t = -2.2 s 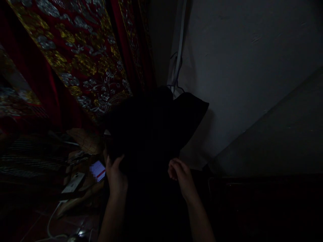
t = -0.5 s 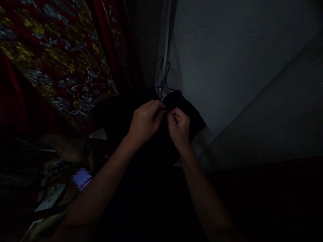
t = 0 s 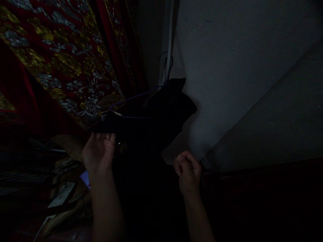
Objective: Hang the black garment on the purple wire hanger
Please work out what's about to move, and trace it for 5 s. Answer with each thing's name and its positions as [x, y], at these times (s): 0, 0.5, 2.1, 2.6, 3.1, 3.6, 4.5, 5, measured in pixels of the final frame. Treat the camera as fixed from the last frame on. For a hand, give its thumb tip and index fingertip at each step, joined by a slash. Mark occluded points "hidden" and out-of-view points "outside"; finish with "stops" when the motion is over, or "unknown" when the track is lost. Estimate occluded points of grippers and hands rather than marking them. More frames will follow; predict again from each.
black garment: [144, 158] [155, 170] [143, 170] [154, 167] [166, 160] [158, 157] [166, 158] [164, 149]
purple wire hanger: [151, 97] [151, 97] [151, 97] [181, 97] [178, 95] [172, 97] [177, 97] [167, 90]
left hand: [97, 128]/[105, 132] [163, 164]/[164, 164] [129, 155]/[125, 151] [139, 114]/[137, 114] [135, 101]/[142, 99] [129, 101]/[132, 94] [136, 97]/[139, 98] [140, 103]/[141, 95]
right hand: [177, 155]/[177, 165] [157, 165]/[163, 151] [168, 114]/[166, 116] [185, 120]/[188, 128] [223, 115]/[237, 91] [226, 113]/[220, 116] [243, 110]/[253, 118] unknown

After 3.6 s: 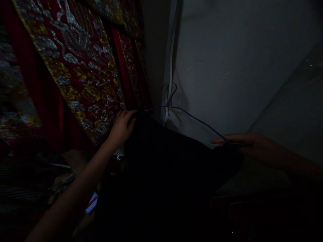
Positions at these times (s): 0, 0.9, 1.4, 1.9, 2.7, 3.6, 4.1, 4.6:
black garment: [161, 175] [170, 177] [167, 167] [171, 161] [174, 159] [157, 203] [151, 157] [160, 163]
purple wire hanger: [174, 118] [178, 118] [169, 111] [173, 108] [178, 96] [142, 170] [157, 120] [168, 127]
left hand: [136, 120]/[139, 113] [142, 116]/[145, 117] [145, 121]/[147, 115] [132, 127]/[131, 123] [141, 133]/[142, 124] unknown
right hand: [222, 134]/[219, 137] [238, 132]/[248, 139] unknown

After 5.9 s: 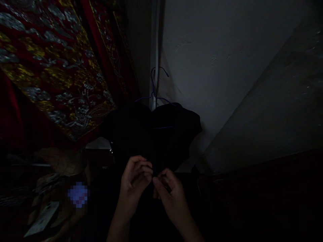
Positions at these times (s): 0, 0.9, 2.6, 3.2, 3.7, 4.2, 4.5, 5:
black garment: [151, 158] [153, 159] [147, 169] [151, 200] [153, 199] [154, 197] [150, 179] [148, 177]
left hand: [151, 172]/[144, 161] [157, 177]/[159, 177] unknown
right hand: [153, 175]/[156, 182] [156, 176]/[159, 186] [156, 166]/[157, 165] [157, 162]/[159, 169] [162, 163]/[161, 152] [174, 154]/[161, 150] [181, 114]/[173, 117] [176, 119]/[181, 128]

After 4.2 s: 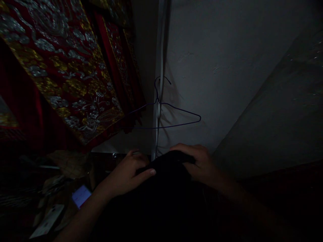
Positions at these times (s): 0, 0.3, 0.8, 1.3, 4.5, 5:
black garment: [159, 202] [154, 184] [152, 182] [155, 182] [146, 155] [147, 158]
purple wire hanger: [160, 115] [160, 115] [164, 118] [167, 118] [163, 108] [164, 103]
left hand: [155, 170]/[149, 175] [135, 157]/[131, 160] [128, 143]/[130, 145] [126, 158]/[128, 162] [130, 156]/[130, 153] unknown
right hand: [178, 159]/[165, 155] [185, 120]/[177, 123] [180, 125]/[185, 133] [185, 127]/[188, 135] [189, 128]/[190, 106] [163, 171]/[161, 172]

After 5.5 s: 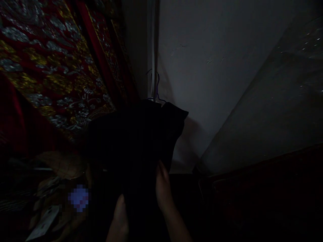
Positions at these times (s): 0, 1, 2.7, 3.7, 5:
black garment: [140, 158] [153, 153] [145, 168] [164, 197] [144, 181]
right hand: [155, 162]/[153, 160] [151, 163]/[153, 170] [164, 167]/[167, 175] [186, 153]/[178, 153] [165, 121]/[163, 122]

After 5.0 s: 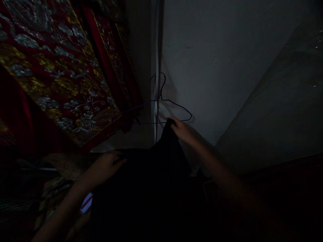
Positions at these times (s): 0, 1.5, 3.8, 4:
black garment: [149, 185] [161, 169] [134, 173] [134, 158]
purple wire hanger: [158, 111] [162, 109] [136, 139] [147, 118]
left hand: [127, 159]/[124, 164] [127, 114]/[130, 110] [89, 117]/[120, 119] unknown
right hand: [169, 123]/[167, 124] [214, 119]/[211, 122] [182, 112]/[180, 121] [194, 92]/[190, 103]

